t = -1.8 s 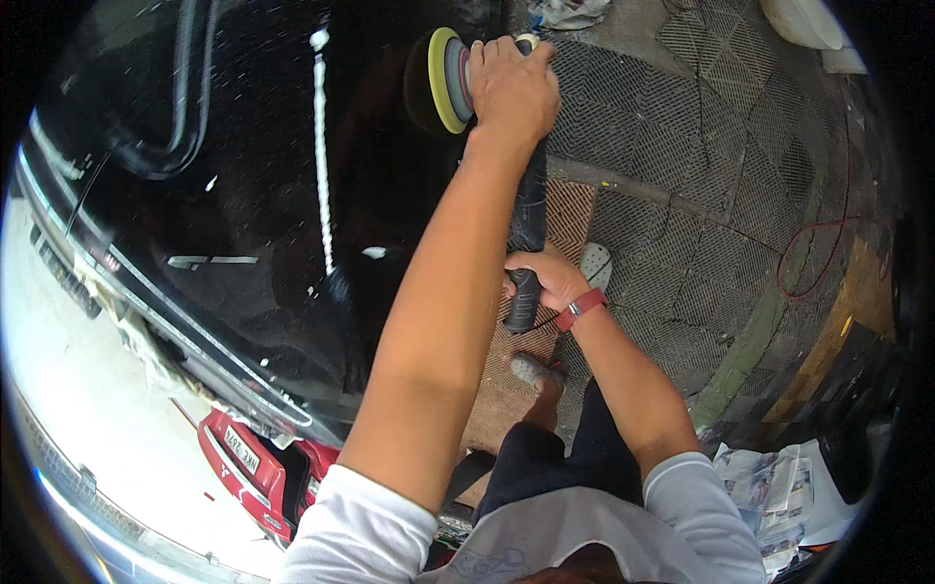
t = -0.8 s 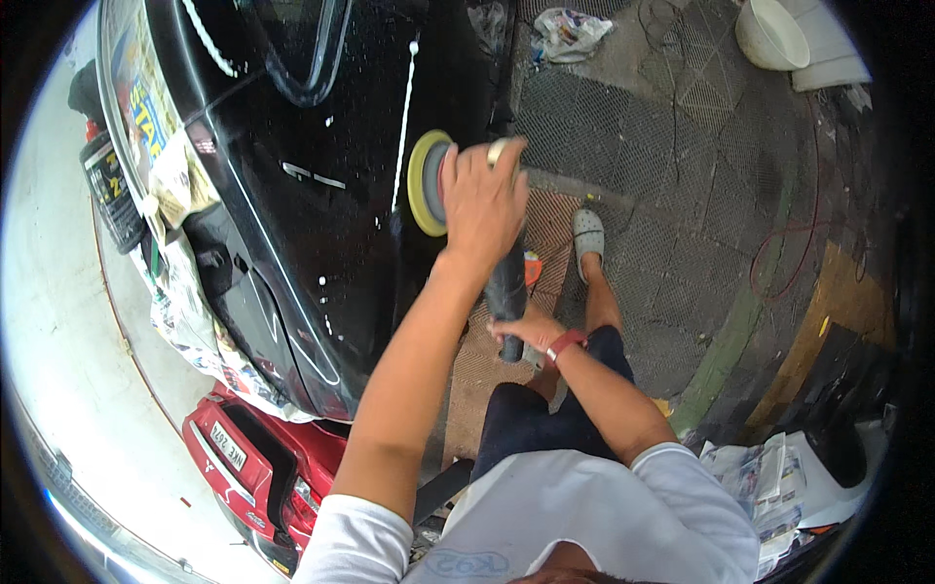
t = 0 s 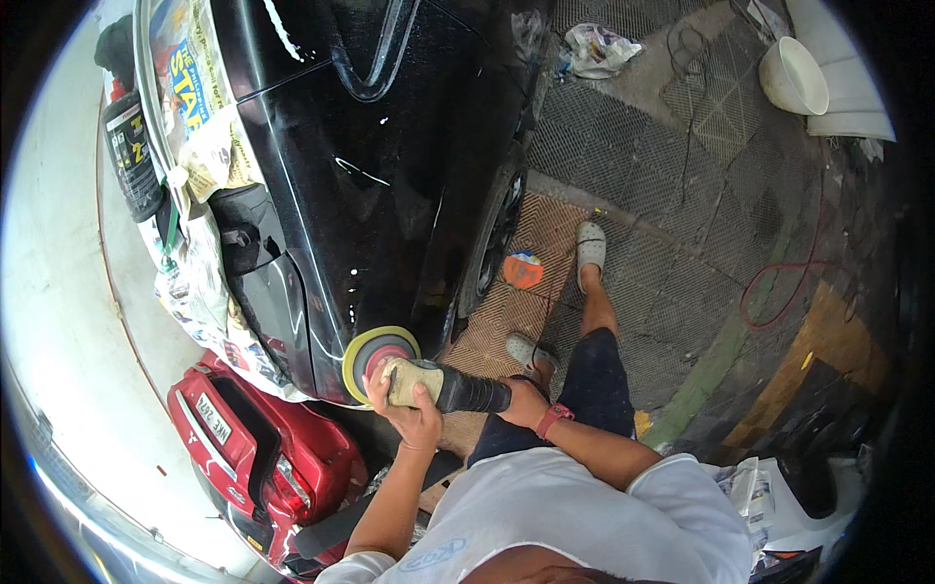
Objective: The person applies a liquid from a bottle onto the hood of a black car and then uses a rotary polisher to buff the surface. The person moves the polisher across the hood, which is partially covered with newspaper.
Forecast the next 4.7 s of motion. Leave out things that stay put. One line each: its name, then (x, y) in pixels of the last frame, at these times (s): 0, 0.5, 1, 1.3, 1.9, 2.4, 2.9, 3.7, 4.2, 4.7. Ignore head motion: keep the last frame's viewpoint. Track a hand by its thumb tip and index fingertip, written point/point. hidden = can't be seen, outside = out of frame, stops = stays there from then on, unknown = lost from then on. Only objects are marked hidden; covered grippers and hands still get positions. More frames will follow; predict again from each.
rotary polisher with yellow pad: (435, 385) (540, 125) (459, 330) (513, 217) (486, 262) (540, 149) (490, 319) (539, 187) (498, 308) (481, 337)
left hand: (417, 383)/(385, 376) (556, 59)/(525, 9) (438, 320)/(402, 305) (496, 186)/(458, 148) (461, 249)/(426, 222) (560, 101)/(542, 57) (512, 295)/(501, 259) (571, 154)/(568, 128) (532, 287)/(533, 257) (513, 314)/(515, 289)
right hand: (488, 403)/(490, 389) (547, 236)/(553, 232) (510, 366)/(514, 346) (548, 294)/(555, 275) (520, 318)/(526, 296) (539, 252)/(543, 238) (489, 413)/(488, 391) (525, 281)/(524, 287) (476, 425)/(474, 412) (471, 448)/(460, 440)

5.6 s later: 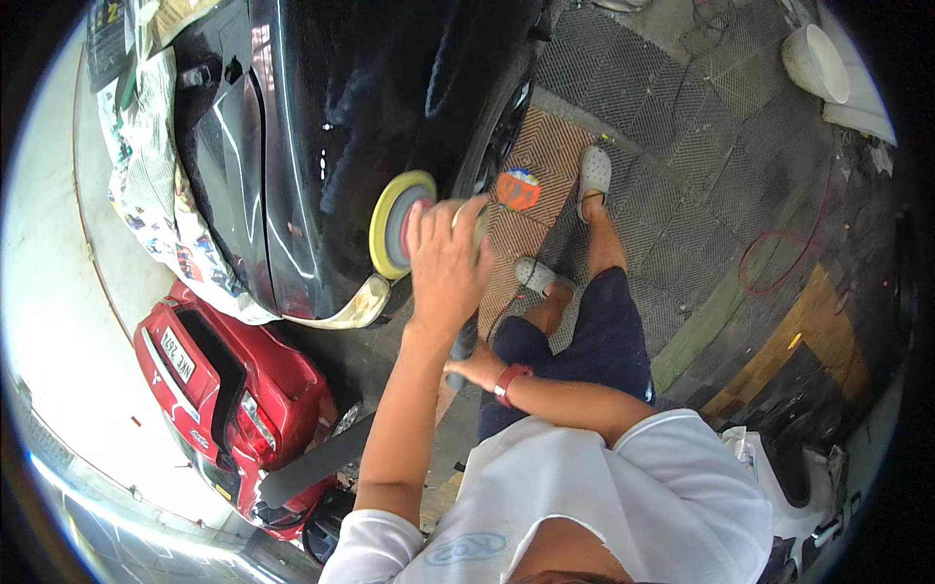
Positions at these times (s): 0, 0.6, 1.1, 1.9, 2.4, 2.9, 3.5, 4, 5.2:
rotary polisher with yellow pad: (450, 260) (525, 81) (439, 257) (508, 67) (481, 63) (444, 144) (435, 187) outside (467, 27)
left hand: (484, 240)/(481, 196) (550, 49)/outside (416, 242)/(367, 231) (519, 11)/outside outside (426, 88)/(358, 52) (301, 184)/(291, 184) outside (294, 47)/(307, 61)
right hand: (436, 360)/(439, 347) (513, 207)/(520, 198) (492, 299)/(495, 275) (554, 174)/(553, 156) (509, 213)/(507, 188) (518, 230)/(514, 202) (547, 201)/(549, 179) (620, 92)/(621, 54) (642, 56)/outside

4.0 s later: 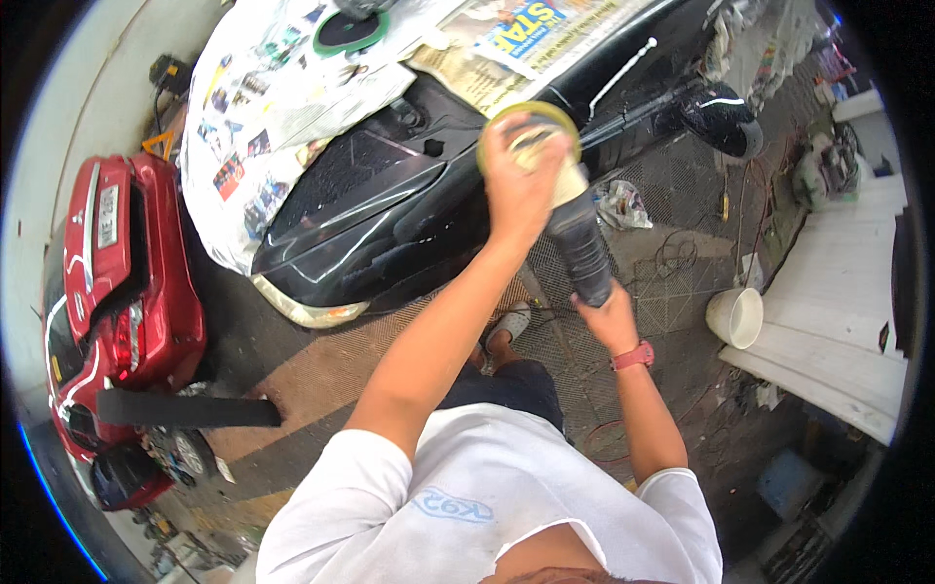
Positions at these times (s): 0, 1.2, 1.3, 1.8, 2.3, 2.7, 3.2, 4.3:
rotary polisher with yellow pad: (564, 197) (540, 230) (512, 260) (584, 195) (412, 317) (508, 252) (634, 144) (610, 140)
left hand: (561, 142)/(524, 119) (489, 190)/(477, 189) (452, 239)/(452, 237) (578, 179)/(563, 179) (325, 328)/(342, 313) (414, 248)/(426, 235) (662, 109)/(626, 82) (624, 93)/(591, 65)
right hand: (575, 297)/(588, 279) (597, 282)/(601, 245) (578, 288)/(578, 252) (612, 237)/(614, 207) (503, 316)/(486, 285) (593, 285)/(585, 242) (638, 228)/(645, 194) (619, 230)/(624, 200)

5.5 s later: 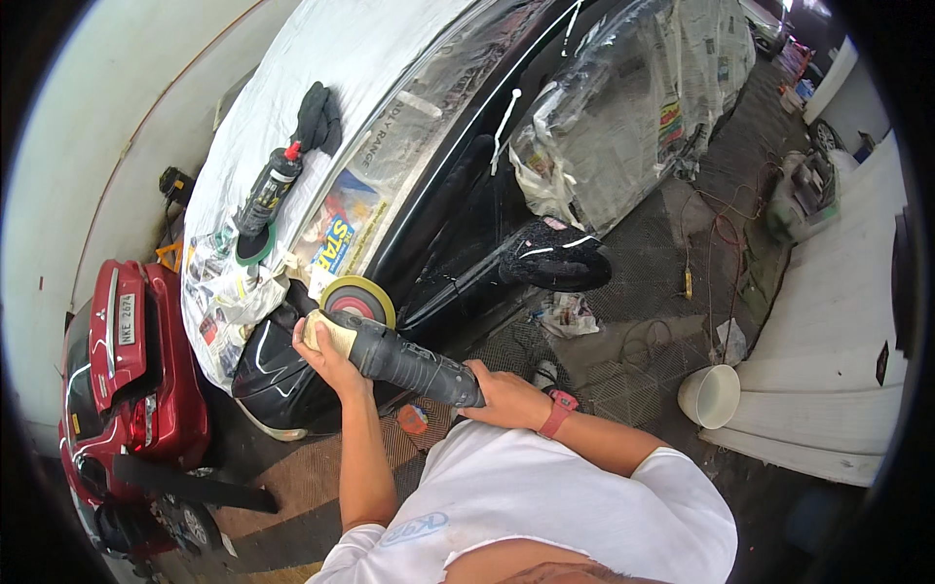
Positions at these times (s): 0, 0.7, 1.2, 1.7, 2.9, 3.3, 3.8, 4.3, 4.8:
rotary polisher with yellow pad: (383, 352) (533, 139) (377, 349) (448, 295) (540, 113) (580, 67) (456, 218) (391, 359) (550, 119)
left hand: (317, 318)/(307, 309) (516, 31)/(489, 11) (324, 316)/(304, 307) (460, 279)/(437, 252) (590, 42)/(568, 10) outside (473, 147)/(448, 116) (336, 330)/(319, 323) (525, 66)/(465, 40)
right hand: (465, 413)/(471, 363) (534, 239)/(547, 218) (439, 409)/(449, 369) (444, 363)/(453, 334) (486, 226)/(494, 214) (544, 134)/(542, 137) (447, 329)/(462, 293) (459, 406)/(462, 367) (579, 248)/(603, 191)

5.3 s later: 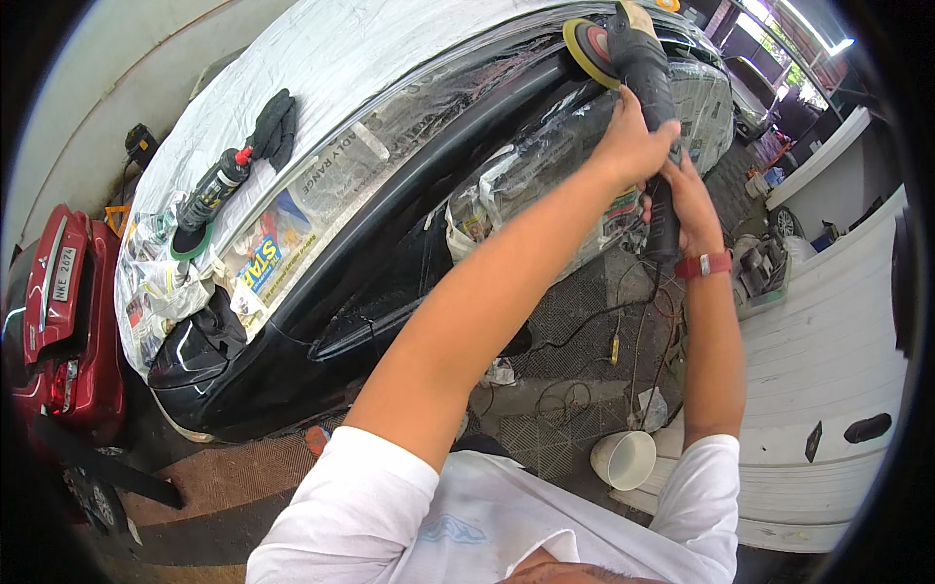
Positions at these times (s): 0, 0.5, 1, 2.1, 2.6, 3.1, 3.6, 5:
rotary polisher with yellow pad: (643, 80) (451, 210) (300, 371) (534, 159) (311, 351) (315, 378) (429, 200) (438, 236)
left hand: (675, 126)/(612, 92) (485, 228)/(481, 220) (325, 379)/(338, 365) (569, 190)/(547, 172) (348, 384)/(345, 360) (350, 406)/(342, 384) (466, 258)/(443, 229) (455, 238)/(446, 236)
right hand: (651, 156)/(651, 149) (500, 347)/(535, 277) (376, 446)/(380, 382) (507, 281)/(541, 249) (347, 434)/(369, 380) (340, 437)/(353, 396) (384, 326)/(407, 286) (521, 352)/(516, 271)

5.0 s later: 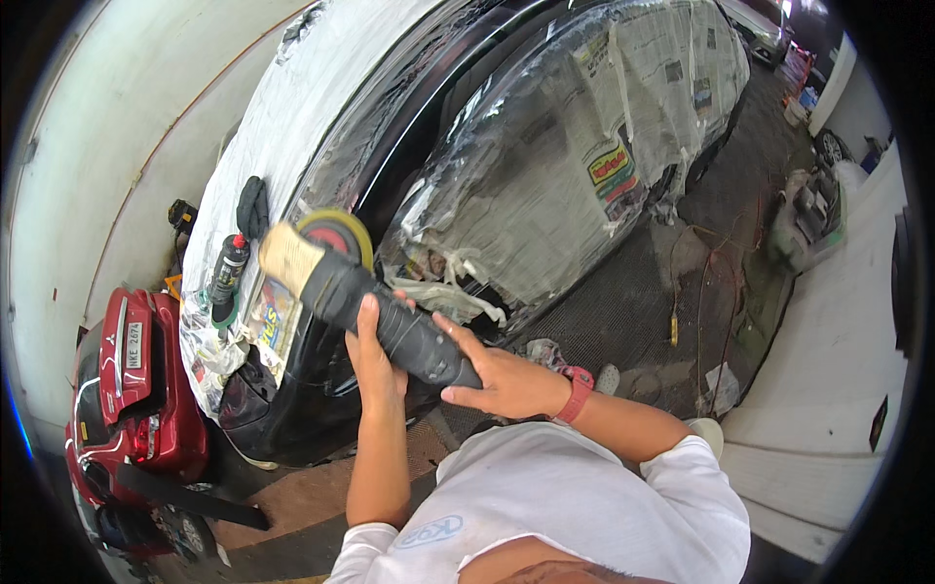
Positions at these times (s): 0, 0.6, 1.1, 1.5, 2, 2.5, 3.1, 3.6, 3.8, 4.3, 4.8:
rotary polisher with yellow pad: (355, 298) (636, 24) outside (499, 131) (472, 166) (621, 7) outside (586, 33) (616, 9) outside outside
left hand: (370, 296)/(381, 288) (651, 15)/(637, 30) outside (464, 119)/(478, 122) (515, 170)/(498, 166) (651, 23)/(625, 18) outside (536, 1)/(530, 16) outside outside outside
right hand: (450, 395)/(447, 311) (691, 97)/(672, 74) (690, 40)/(666, 37) (600, 206)/(547, 143) (562, 253)/(539, 185) (637, 90)/(628, 69) (698, 42)/(680, 37) (672, 72)/(605, 52) (696, 36)/(632, 21) (760, 28)/(737, 18) (758, 9)/(744, 8)

